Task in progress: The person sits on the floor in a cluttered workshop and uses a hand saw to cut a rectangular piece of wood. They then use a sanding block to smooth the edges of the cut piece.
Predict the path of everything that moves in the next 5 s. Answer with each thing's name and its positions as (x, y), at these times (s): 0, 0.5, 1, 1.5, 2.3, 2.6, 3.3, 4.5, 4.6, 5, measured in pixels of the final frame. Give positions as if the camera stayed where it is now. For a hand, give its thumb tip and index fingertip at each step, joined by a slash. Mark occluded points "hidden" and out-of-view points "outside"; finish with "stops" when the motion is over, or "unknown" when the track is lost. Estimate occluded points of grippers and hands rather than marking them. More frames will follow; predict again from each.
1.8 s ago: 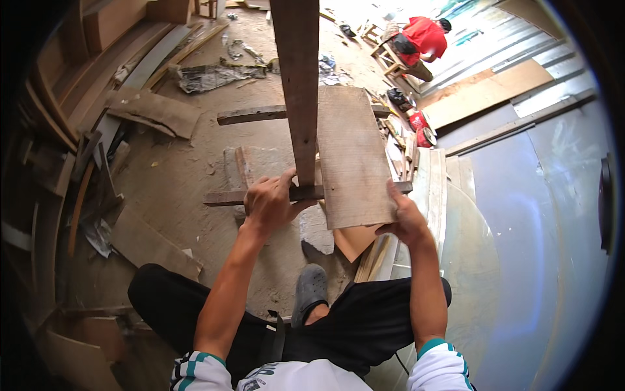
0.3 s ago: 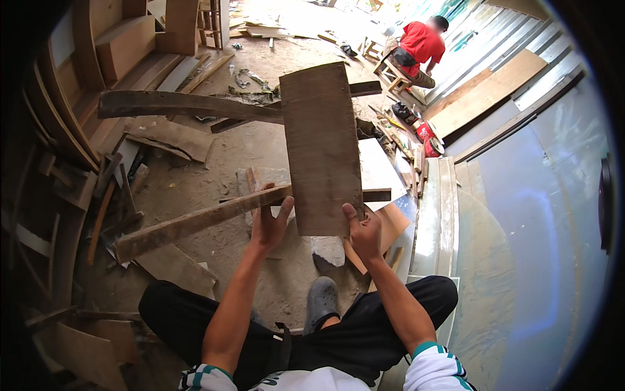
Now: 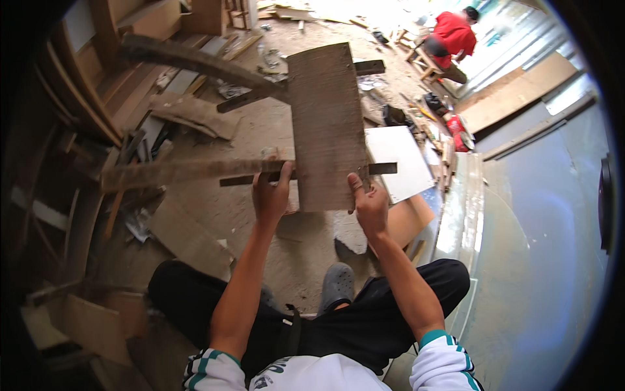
wooden chair frame with plywood seat: (317, 129) (244, 134) (237, 146) (243, 149) (242, 151) (233, 147) (236, 145) (221, 153) (225, 153) (228, 151)
left hand: (289, 165)/(278, 160) (224, 168)/(209, 181) (233, 177)/(226, 190) (235, 177)/(230, 189) (228, 181)/(226, 192) (247, 182)/(226, 178) (258, 173)/(256, 182) (219, 179)/(217, 185) (220, 180)/(221, 186) (225, 179)/(231, 180)
right hand: (351, 175)/(350, 191) (265, 158)/(264, 175) (252, 174)/(256, 185) (254, 175)/(256, 185) (282, 170)/(285, 182) (305, 155)/(299, 165) (303, 161)/(294, 168) (280, 171)/(280, 182) (280, 171)/(280, 183) (292, 167)/(294, 178)

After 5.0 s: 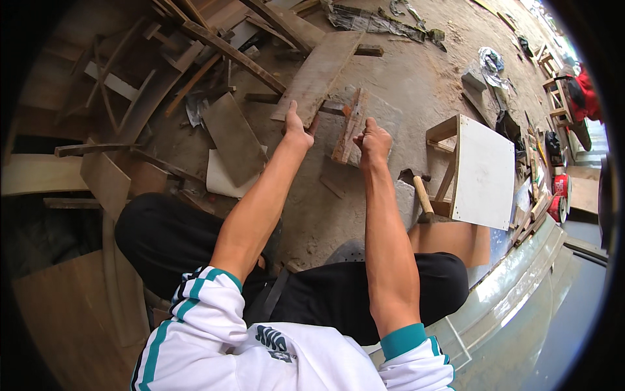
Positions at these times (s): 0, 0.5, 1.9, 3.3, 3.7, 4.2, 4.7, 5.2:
wooden chair frame with plywood seat: (314, 76) (315, 77) (322, 79) (322, 79) (323, 75) (315, 76) (275, 113) (311, 88)
reddish-brown plywood panel: (457, 241) (457, 241) (451, 256) (373, 100) (373, 48) (463, 60) (499, 97) (547, 137)
left hand: (293, 100)/(301, 104) (300, 97)/(302, 103) (375, 153)/(379, 163) (363, 62)/(380, 69) (251, 22)/(244, 41) (245, 41)/(250, 51) (231, 24)/(222, 37) outside
right hand: (368, 117)/(364, 129) (375, 126)/(372, 134) (425, 272)/(421, 286) (467, 194)/(471, 200) (466, 82)/(458, 122) (516, 118)/(501, 146) (528, 141)/(514, 164) (549, 188)/(528, 202)

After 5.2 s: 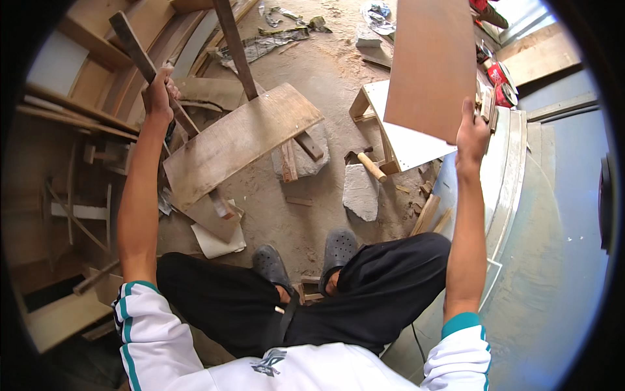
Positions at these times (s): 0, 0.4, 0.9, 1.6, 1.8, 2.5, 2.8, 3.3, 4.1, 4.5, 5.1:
wooden chair frame with plywood seat: (238, 137) (230, 116) (245, 138) (253, 80) (276, 79) (331, 105) (326, 101) (319, 104) (249, 66) (248, 57) (316, 30)
reddish-brown plywood panel: (432, 65) (416, 114) (424, 97) (412, 100) (420, 98) (491, 161) (487, 156) (478, 144) (444, 55) (335, 41) outside
left hand: (171, 66)/(163, 81) (153, 72)/(150, 89) (154, 99)/(153, 115) (144, 37)/(145, 51) (170, 26)/(171, 39) (262, 31)/(261, 42) (250, 30)/(251, 41) (242, 37)/(240, 49) (152, 76)/(152, 84) (158, 88)/(161, 96) (251, 14)/(253, 18)
right hand: (465, 98)/(456, 120) (434, 144)/(428, 164) (450, 118)/(441, 133) (433, 122)/(428, 135) (438, 122)/(432, 137) (497, 179)/(489, 189) (493, 176)/(486, 185) (485, 164)/(477, 171) (467, 66)/(466, 83) (357, 30)/(368, 44) outside

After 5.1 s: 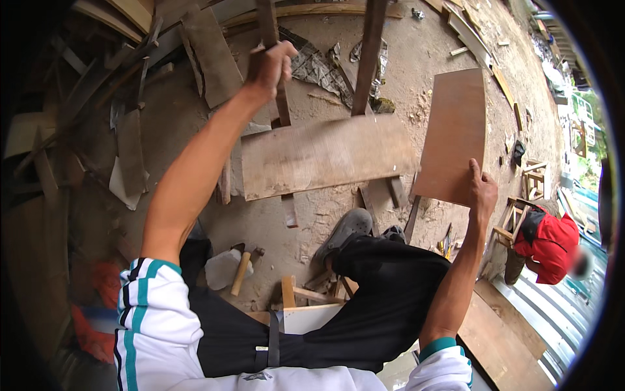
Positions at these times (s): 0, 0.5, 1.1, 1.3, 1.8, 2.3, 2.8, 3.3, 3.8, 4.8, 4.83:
wooden chair frame with plywood seat: (322, 151) (320, 177) (317, 177) (317, 180) (320, 183) (321, 184) (318, 185) (315, 203) (320, 215) stops
reddish-brown plywood panel: (453, 137) (454, 164) (472, 168) (476, 181) (502, 214) (496, 194) (474, 180) (482, 163) (366, 131) (337, 111) (337, 110)
left hand: (294, 47)/(286, 57) (312, 96)/(307, 103) (336, 213)/(327, 194) (310, 198)/(317, 172) (308, 192)/(319, 173) (307, 196)/(320, 170) (304, 196)/(318, 172) (297, 219)/(315, 191) (305, 160)/(315, 139) (293, 151)/(288, 138) (292, 151)/(287, 138)
right hand: (473, 160)/(474, 186) (475, 185)/(478, 208) (496, 186)/(487, 199) (499, 197)/(491, 215) (521, 243)/(509, 265) (520, 236)/(508, 242) (503, 223)/(491, 239) (506, 215)/(492, 217) (388, 189)/(373, 193) (347, 180)/(355, 170) (347, 180)/(355, 170)

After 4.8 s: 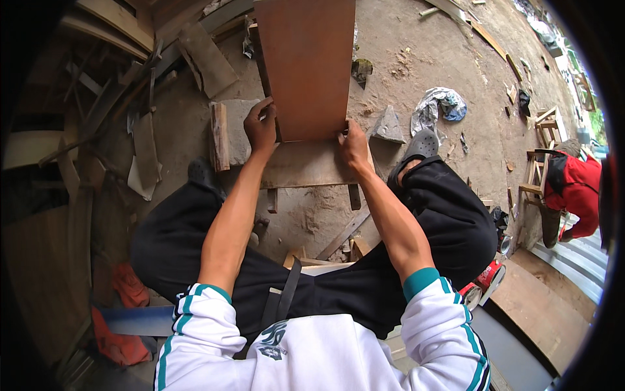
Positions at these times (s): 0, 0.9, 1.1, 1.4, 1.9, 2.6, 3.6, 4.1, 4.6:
reddish-brown plywood panel: (310, 66) (310, 65) (308, 67) (295, 59) (323, 58) (305, 69) (306, 71) (301, 78) (298, 78)
left hand: (276, 107)/(271, 98) (282, 112)/(268, 99) (275, 115)/(261, 103) (265, 111)/(255, 100) (286, 127)/(279, 113) (285, 133)/(275, 123) (284, 137)/(276, 136) (283, 138)/(278, 136) (280, 133)/(270, 123)

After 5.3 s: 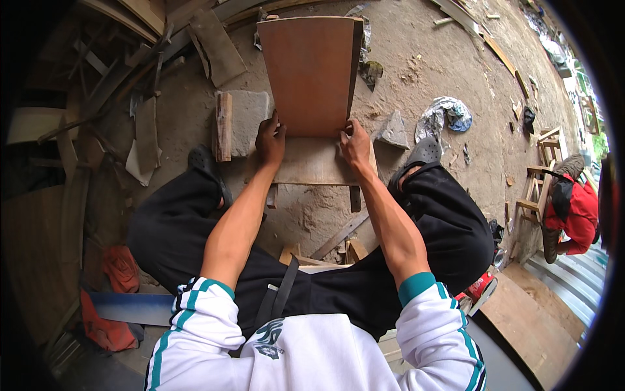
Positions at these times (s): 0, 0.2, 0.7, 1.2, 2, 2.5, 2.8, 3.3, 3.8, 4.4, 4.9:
reddish-brown plywood panel: (310, 76) (309, 78) (312, 80) (313, 79) (315, 77) (315, 78) (317, 75) (284, 32) (311, 51) (315, 59) (313, 55)
left hand: (284, 127)/(278, 109) (284, 128)/(277, 111) (284, 125)/(278, 111) (284, 124)/(279, 111) (287, 121)/(279, 108) (284, 122)/(278, 113) (288, 118)/(280, 110) (295, 76)/(295, 79) (256, 49)/(207, 35) (275, 47)/(273, 18) (275, 37)/(277, 13)
right hand: (341, 131)/(346, 123) (342, 132)/(346, 123) (342, 133)/(345, 126) (341, 134)/(345, 127) (343, 131)/(347, 128) (342, 132)/(345, 128) (342, 130)/(346, 125) (364, 55)/(375, 43) (368, 38)/(376, 28) (364, 38)/(368, 24) (363, 36)/(367, 22)

